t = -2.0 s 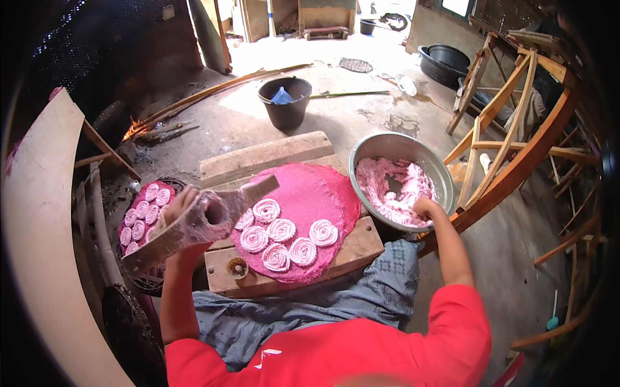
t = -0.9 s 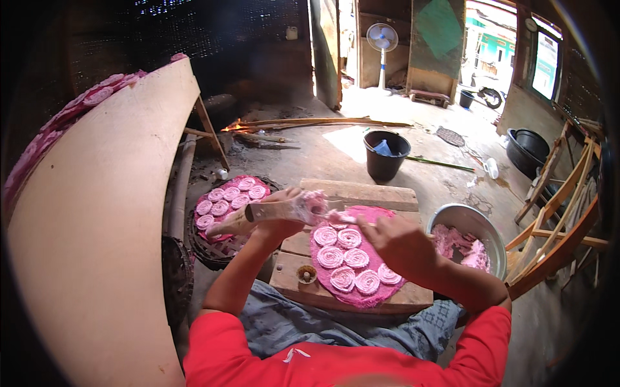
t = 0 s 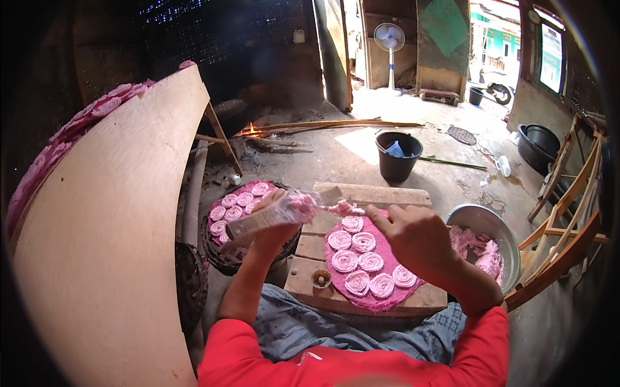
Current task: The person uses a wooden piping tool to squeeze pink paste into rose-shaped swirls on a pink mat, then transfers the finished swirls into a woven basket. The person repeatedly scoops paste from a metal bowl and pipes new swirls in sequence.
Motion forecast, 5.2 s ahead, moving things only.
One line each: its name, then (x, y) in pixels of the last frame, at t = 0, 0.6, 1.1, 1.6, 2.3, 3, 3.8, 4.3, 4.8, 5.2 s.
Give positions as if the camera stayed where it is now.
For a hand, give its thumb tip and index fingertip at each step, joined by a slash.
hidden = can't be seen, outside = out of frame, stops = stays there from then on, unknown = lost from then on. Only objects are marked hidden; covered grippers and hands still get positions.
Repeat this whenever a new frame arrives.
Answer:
wooden press barrel with orange nozzle: (286, 211) (286, 203) (296, 202) (287, 189) (335, 275) (445, 254) (478, 251) (395, 275) (426, 255) (409, 254)
wooden plunger with white piston: (238, 243) (247, 246) (250, 238) (355, 254) (388, 261) (473, 246) (496, 254) (431, 255) (450, 233) (422, 238)
paste-covered spatula: (349, 210) (337, 221) (356, 238) (481, 285) stops
left hand: (305, 203)/(294, 205) (296, 200)/(293, 199) (307, 205)/(302, 201) (301, 198)/(302, 201) (355, 291)/(355, 274) (355, 254)/(350, 238) (322, 299)/(327, 296) (362, 226)/(363, 197) (408, 177)/(431, 172) (366, 204)/(383, 201)
right hand: (387, 224)/(374, 211) (370, 254)/(362, 237) (389, 266)/(381, 253) (424, 259)/(400, 257) (381, 302)/(397, 241) (478, 285)/(437, 276) (487, 292)/(454, 268) (452, 286)/(401, 295) (480, 245)/(428, 280) (444, 247)/(432, 270)

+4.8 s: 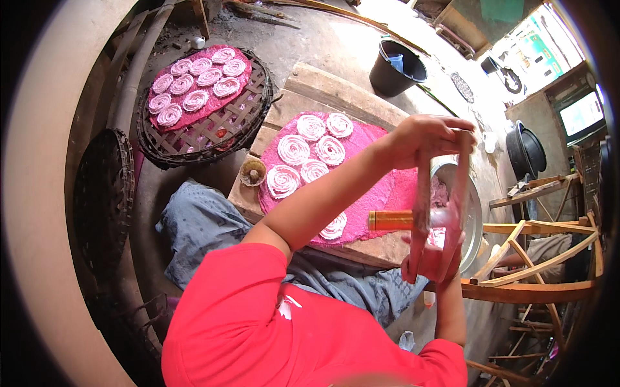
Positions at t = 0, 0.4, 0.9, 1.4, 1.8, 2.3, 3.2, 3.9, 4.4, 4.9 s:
wooden press barrel with orange nozzle: (419, 217) (392, 197) (402, 195) (389, 203) (374, 213) (373, 209) (361, 170) (345, 173) (341, 172) (355, 166)
wooden plunger with white piston: (457, 208) (414, 186) (421, 182) (408, 195) (389, 196) (387, 188) (373, 152) (354, 155) (346, 153) (364, 151)
left hand: (447, 119)/(469, 127) (360, 113)/(385, 120) (361, 100)/(388, 111) (365, 105)/(378, 114) (353, 112)/(356, 117) (353, 95)/(351, 97) (308, 77)/(323, 80) (296, 80)/(304, 86) (301, 85)/(297, 93) (308, 71)/(320, 81)
right hand: (472, 234)/(405, 239) (433, 209)/(406, 222) (441, 211)/(421, 233) (425, 220)/(407, 246) (400, 217)/(372, 211) (373, 205)/(373, 193) (405, 165)/(396, 199) (389, 171)/(376, 198) (363, 176)/(343, 182) (393, 181)/(376, 179)

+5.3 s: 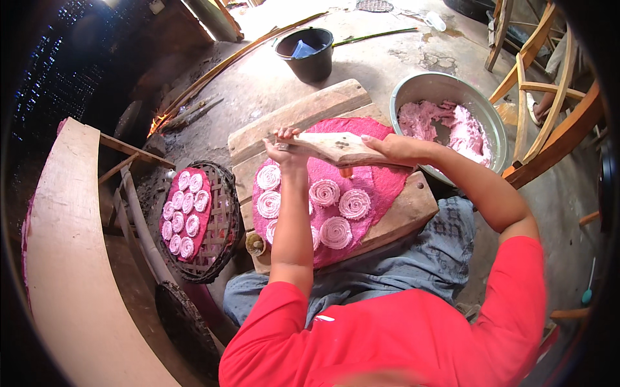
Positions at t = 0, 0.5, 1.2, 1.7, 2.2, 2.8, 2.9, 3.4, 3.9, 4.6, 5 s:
wooden press barrel with orange nozzle: (344, 164) (339, 155) (360, 156) (378, 142) (374, 154) (348, 258) (341, 240) (257, 226) (142, 214) (158, 267) (186, 244)
wooden plunger with white piston: (341, 146) (337, 138) (368, 143) (384, 132) (383, 141) (349, 250) (319, 265) (410, 166) (207, 208) (195, 265) (218, 248)
paste-covered spatula: (471, 172) (471, 172) (471, 172) (471, 172) (471, 172) (471, 172) (471, 172) (467, 151) (461, 130) (469, 139) (462, 145)
left hand: (266, 139)/(276, 135) (258, 133)/(267, 130) (341, 146)/(350, 154) (354, 149)/(359, 158) (367, 179)/(361, 157) (371, 264)/(377, 251) (356, 265)/(365, 254) (286, 226)/(286, 218) (161, 220)/(155, 207) (168, 258)/(142, 247) (200, 234)/(169, 220)
right hand: (365, 139)/(388, 164) (363, 132)/(392, 159) (400, 143)/(412, 174) (415, 139)/(420, 168) (421, 158)/(421, 188) (332, 247)/(321, 232) (315, 297)/(288, 287) (466, 65)/(449, 74) (446, 150)/(452, 146) (473, 156)/(473, 156) (462, 165)/(464, 169)

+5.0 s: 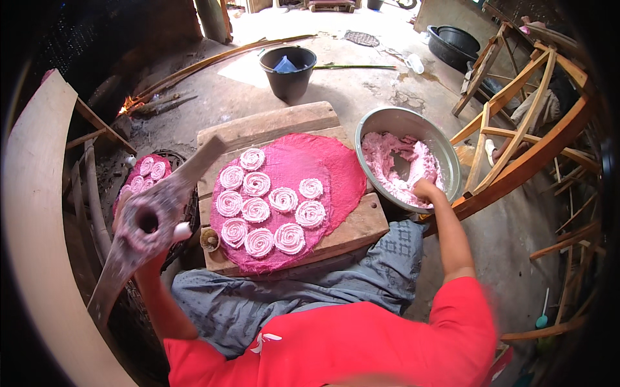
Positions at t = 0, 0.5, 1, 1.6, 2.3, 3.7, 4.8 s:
wooden press barrel with orange nozzle: (147, 223) (250, 179) (231, 154) (196, 162) (180, 174) (181, 175) (155, 243)
wooden plunger with white piston: (178, 232) (180, 211) (162, 206) (145, 220) hidden (139, 243) (221, 287)
paste-covered spatula: (418, 176) (405, 152) (315, 137) (262, 130) (250, 145) (359, 134) (408, 209)
left hand: (162, 216)/(135, 194) (262, 175)/(252, 161) (246, 146)/(229, 140) (213, 158)/(188, 144) (206, 154)/(188, 148) (190, 158)/(172, 147) (171, 248)/(167, 248)
right hand: (415, 195)/(416, 199) (439, 172)/(428, 172) (387, 149)/(367, 132) (350, 137)/(319, 121) (322, 151)/(289, 137) (383, 167)/(377, 152) (270, 224)/(271, 221)

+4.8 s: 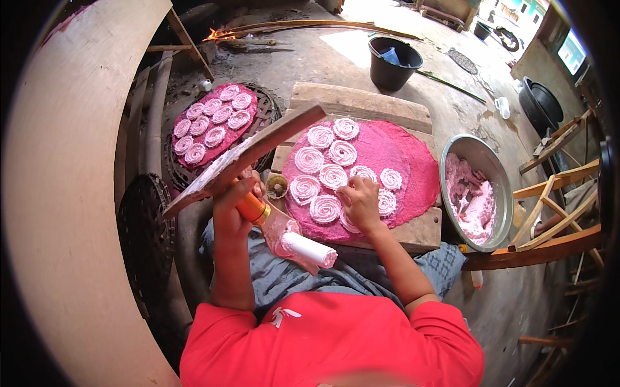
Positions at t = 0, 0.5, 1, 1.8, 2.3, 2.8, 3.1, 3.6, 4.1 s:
wooden press barrel with orange nozzle: (232, 166) (246, 156) (273, 164) (366, 193) (411, 152) (406, 154) (418, 176) (413, 174) (346, 128)
wooden plunger with white piston: (286, 237) (307, 227) (396, 212) (403, 186) (425, 137) (414, 132) (427, 157) (423, 155) (366, 125)
left hand: (249, 178)/(243, 177) (254, 161)/(252, 164) (291, 159)/(296, 150) (376, 222)/(393, 205) (415, 85)/(378, 81) (394, 86)/(371, 86) (406, 107)/(390, 110) (389, 100)/(387, 103) (346, 76)/(297, 61)
right hand: (339, 196)/(342, 193) (348, 236)/(350, 226) (424, 198)/(375, 205) (436, 218)/(398, 210) (445, 170)/(426, 183) (432, 161)/(420, 174) (451, 180)/(436, 207) (427, 176)/(407, 178) (400, 185)/(404, 187)

